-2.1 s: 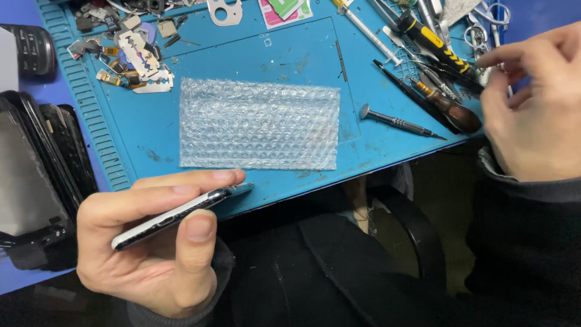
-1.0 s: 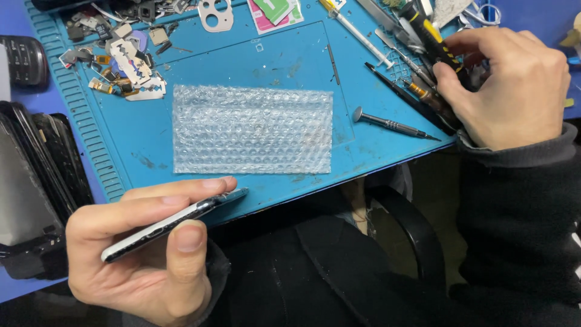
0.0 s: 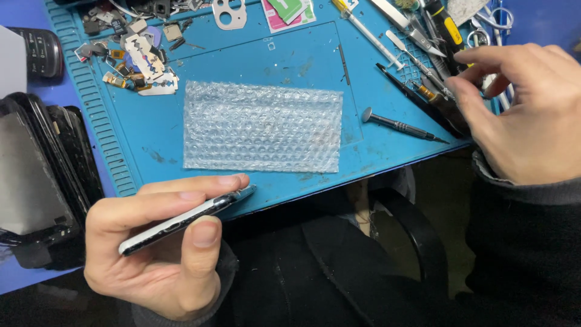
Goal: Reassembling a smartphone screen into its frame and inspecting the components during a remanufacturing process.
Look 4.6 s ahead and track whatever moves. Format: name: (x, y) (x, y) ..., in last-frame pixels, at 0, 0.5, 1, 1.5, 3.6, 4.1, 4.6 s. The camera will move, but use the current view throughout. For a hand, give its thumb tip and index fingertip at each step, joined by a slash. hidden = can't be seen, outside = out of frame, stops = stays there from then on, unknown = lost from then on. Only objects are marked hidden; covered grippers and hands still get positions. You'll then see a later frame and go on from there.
smartphone with silver edge: (183, 221) (186, 219) (185, 221) (185, 222) (218, 264) stops
double-edge razor blade: (158, 88) (158, 88) (158, 88) (158, 88) (158, 88) (146, 79) (147, 73)
left hand: (207, 212)/(179, 200) (209, 212)/(181, 199) (210, 212)/(181, 201) (210, 213)/(180, 202) (251, 256)/(219, 246) (250, 258)/(218, 248) (250, 262)/(221, 252)
right hand: (459, 80)/(468, 62) (456, 84)/(467, 67) (462, 88)/(469, 70) (466, 89)/(474, 69) unknown

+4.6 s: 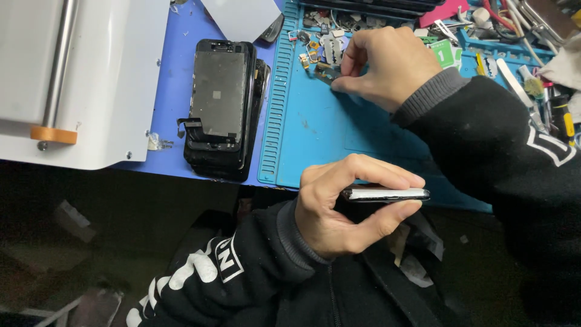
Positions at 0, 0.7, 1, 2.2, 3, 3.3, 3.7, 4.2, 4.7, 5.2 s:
double-edge razor blade: (328, 74) (331, 83) (329, 79) (321, 58) (330, 51) (324, 55) (321, 60) (324, 54) (334, 38) (333, 37)
left hand: (412, 204)/(397, 186) (413, 203)/(398, 186) (412, 201)/(397, 186) (420, 207)/(407, 188) (420, 204)/(408, 187) (421, 204)/(408, 187) (422, 203)/(409, 185) (421, 202)/(407, 182) (419, 200)/(403, 185) (419, 200)/(402, 185)
right hand: (338, 84)/(353, 74) (339, 83)/(333, 74) (327, 95)/(321, 84) (325, 58)/(325, 57) (339, 48)/(340, 40) (334, 55)/(342, 47) (330, 63)/(338, 63) (332, 57)/(338, 51) (342, 36)/(342, 34) (343, 32)/(340, 30)

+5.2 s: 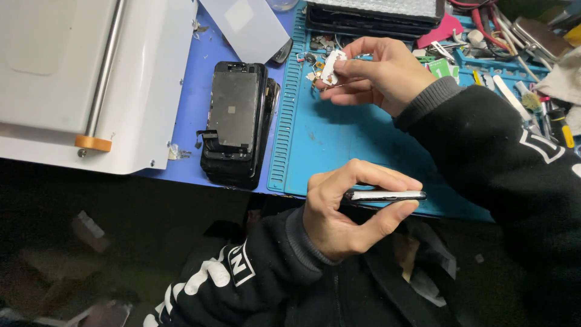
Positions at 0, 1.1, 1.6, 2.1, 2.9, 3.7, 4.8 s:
smartphone with silver edge: (385, 196) (382, 199) (382, 199) (382, 197) (382, 200) (384, 202) (379, 185)
double-edge razor blade: (332, 67) (328, 81) (327, 87) (321, 75) (324, 71) (324, 76) hidden
left hand: (411, 205)/(395, 191) (406, 210)/(394, 192) (406, 209)/(393, 193) (408, 206)/(391, 192) (409, 207)/(393, 194) (410, 209)/(398, 192) (406, 191)/(390, 171)
right hand: (340, 63)/(338, 61) (331, 77)/(332, 75) (331, 78)/(325, 73) (327, 71)/(323, 63) (328, 76)/(324, 57) (327, 69)/(330, 50) (479, 181)/(474, 169)

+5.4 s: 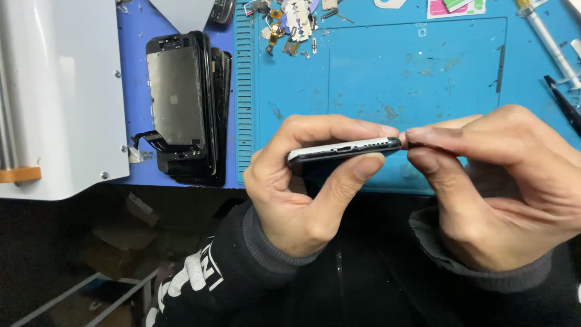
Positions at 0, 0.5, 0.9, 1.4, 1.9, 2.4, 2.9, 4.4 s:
smartphone with silver edge: (344, 152) (350, 154) (353, 155) (355, 158) (362, 168) (336, 149) (331, 141) (348, 149)
double-edge razor blade: (404, 142) (408, 147) (413, 148) (415, 151) (411, 149) (407, 146) (402, 144) (410, 143)
left hand: (374, 157)/(358, 140) (377, 159)/(361, 143) (383, 162)/(366, 146) (387, 163)/(369, 148) (395, 172)/(372, 157) (368, 156)/(352, 147) (351, 138)/(344, 136) (380, 152)/(360, 147)
right hand: (427, 147)/(441, 146) (419, 151)/(439, 152) (421, 159)/(441, 159) (421, 162)/(442, 169) (430, 170)/(437, 163) (462, 164)/(469, 165) (416, 143)/(430, 147) (421, 153)/(440, 161)

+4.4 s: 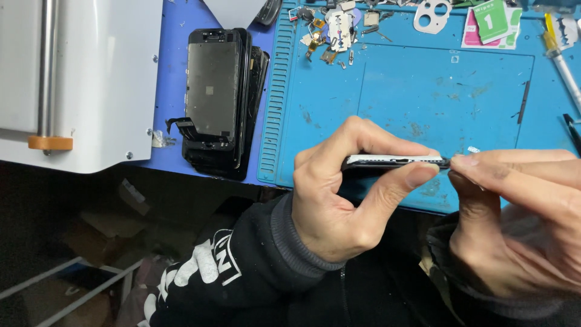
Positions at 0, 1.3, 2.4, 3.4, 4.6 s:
smartphone with silver edge: (396, 163) (394, 158) (398, 165) (398, 162) (408, 169)
left hand: (429, 170)/(407, 163) (424, 166)/(406, 161) (432, 172)/(414, 160) (427, 167)/(409, 163) (440, 174)/(418, 161)
right hand: (457, 174)/(479, 184) (467, 168)/(485, 176) (461, 173)/(474, 175) (465, 168)/(489, 177) (470, 189)/(476, 161)

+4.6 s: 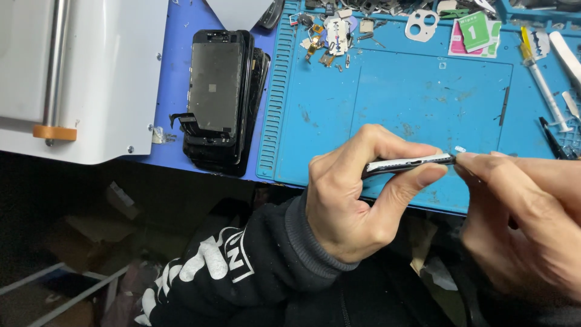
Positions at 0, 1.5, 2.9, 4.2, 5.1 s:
smartphone with silver edge: (409, 164) (410, 168) (408, 164) (416, 170) (418, 183)
double-edge razor blade: (455, 158) (457, 160) (457, 160) (462, 164) (464, 180)
left hand: (439, 168)/(418, 157) (441, 172)/(417, 163) (438, 174)/(418, 163) (447, 177)/(422, 168) (453, 188)/(433, 173)
right hand: (465, 186)/(471, 159) (468, 194)/(465, 161) (471, 162)/(490, 161) (472, 178)/(485, 175) (524, 209)/(505, 174)

